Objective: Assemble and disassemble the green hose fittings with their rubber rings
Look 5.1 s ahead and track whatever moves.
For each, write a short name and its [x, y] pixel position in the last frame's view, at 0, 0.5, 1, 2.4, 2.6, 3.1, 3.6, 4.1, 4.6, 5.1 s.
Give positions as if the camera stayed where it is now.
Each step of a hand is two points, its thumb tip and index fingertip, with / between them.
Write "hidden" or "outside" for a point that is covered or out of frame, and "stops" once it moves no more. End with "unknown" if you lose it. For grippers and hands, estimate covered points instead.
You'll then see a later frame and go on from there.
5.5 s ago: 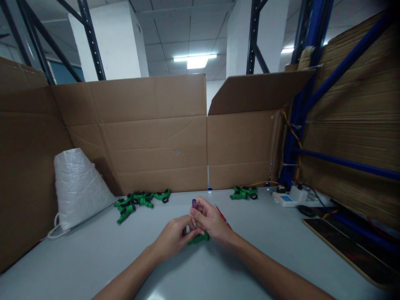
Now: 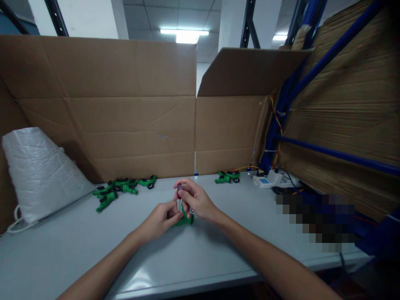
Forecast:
purple-handled screwdriver: [180, 194] [179, 192] [179, 194] [183, 194] [181, 196] [178, 194] [188, 188] [201, 176] [200, 187] [201, 189]
left hand: [184, 215]/[176, 221] [183, 216]/[174, 220] [183, 215]/[172, 220] [182, 214]/[173, 220] [182, 214]/[173, 219] [182, 216]/[174, 221] [183, 215]/[173, 220] [182, 212]/[175, 218] [180, 208]/[178, 212] [180, 208]/[177, 211]
right hand: [178, 192]/[175, 188] [174, 194]/[177, 189] [180, 193]/[174, 187] [178, 195]/[175, 185] [181, 192]/[172, 185] [172, 197]/[171, 194] [181, 189]/[185, 187] [198, 177]/[199, 176] [200, 189]/[203, 186] [199, 189]/[202, 186]

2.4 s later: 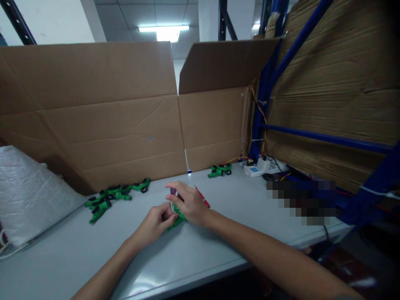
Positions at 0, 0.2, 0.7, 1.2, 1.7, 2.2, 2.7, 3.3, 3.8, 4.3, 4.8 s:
green hose fitting: [177, 218] [177, 220] [176, 222] [179, 217] [178, 216] [178, 217] [179, 218] [174, 209] [151, 190] [150, 197] [156, 198]
purple-handled screwdriver: [173, 195] [171, 197] [167, 196] [177, 188] [193, 174] [194, 184] [195, 186] [192, 187] [193, 188] stops
small black fitting knob: hidden hidden hidden hidden [186, 202] [186, 202] [186, 202] [186, 202] [183, 203] [179, 205] [175, 206]
left hand: [177, 215]/[169, 221] [177, 214]/[169, 221] [178, 216]/[170, 223] [177, 215]/[169, 222] [177, 212]/[171, 219] [174, 209]/[173, 213] [174, 209]/[172, 212] [178, 217]/[173, 208] [160, 195]/[150, 193] [162, 196]/[155, 191] [160, 194]/[162, 195]
right hand: [169, 197]/[165, 187] [172, 193]/[162, 188] [163, 200]/[162, 196] [172, 191]/[176, 187] [190, 175]/[191, 174] [194, 186]/[196, 183] [193, 187]/[196, 183] [189, 186]/[190, 183] [181, 198]/[183, 197] [179, 209]/[181, 206] [178, 209]/[176, 208]

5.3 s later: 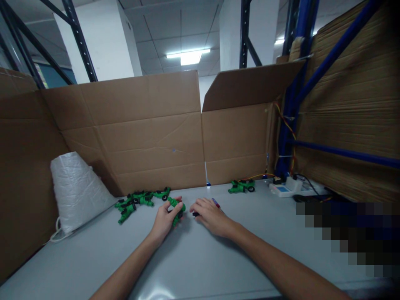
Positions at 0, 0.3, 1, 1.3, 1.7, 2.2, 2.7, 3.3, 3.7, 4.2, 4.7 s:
green hose fitting: [177, 208] [178, 210] [181, 212] [182, 213] [184, 215] [186, 215] [185, 215] [184, 214] [184, 213] [185, 213] [188, 216]
small black fitting knob: [196, 214] [197, 209] [195, 204] [194, 203] [195, 204] [193, 207] [192, 205] [193, 206] [193, 205] [194, 204] [192, 208]
left hand: [183, 203]/[181, 199] [183, 204]/[182, 198] [183, 203]/[188, 208] [185, 205]/[189, 208] [188, 210]/[190, 206] [189, 210]/[188, 211] [187, 208]/[188, 214] [185, 205]/[187, 214] [185, 205]/[186, 214] [186, 206]/[185, 214] [189, 209]/[186, 212]
right hand: [197, 218]/[192, 215] [198, 214]/[194, 211] [193, 209]/[192, 207] [194, 207]/[191, 205] [193, 209]/[193, 206] [193, 212]/[191, 208] [192, 209]/[190, 206] [193, 210]/[191, 206] [193, 210]/[189, 207] [195, 207]/[190, 203] [193, 208]/[191, 207]

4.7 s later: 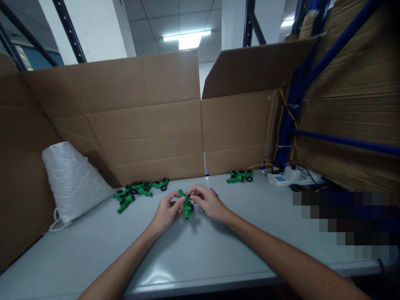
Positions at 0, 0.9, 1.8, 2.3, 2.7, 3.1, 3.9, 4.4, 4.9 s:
small black fitting knob: [189, 197] [190, 199] [191, 199] [195, 204] [195, 203] [195, 202] [192, 199] stops
left hand: [186, 198]/[183, 202] [187, 200]/[183, 212] [187, 198]/[185, 205] [190, 209]/[191, 199] [189, 210]/[193, 198] [190, 208]/[188, 200] [188, 201]/[184, 202] stops
right hand: [191, 197]/[188, 196] [190, 199]/[195, 205] [191, 194]/[196, 202] [189, 197]/[196, 206] unknown

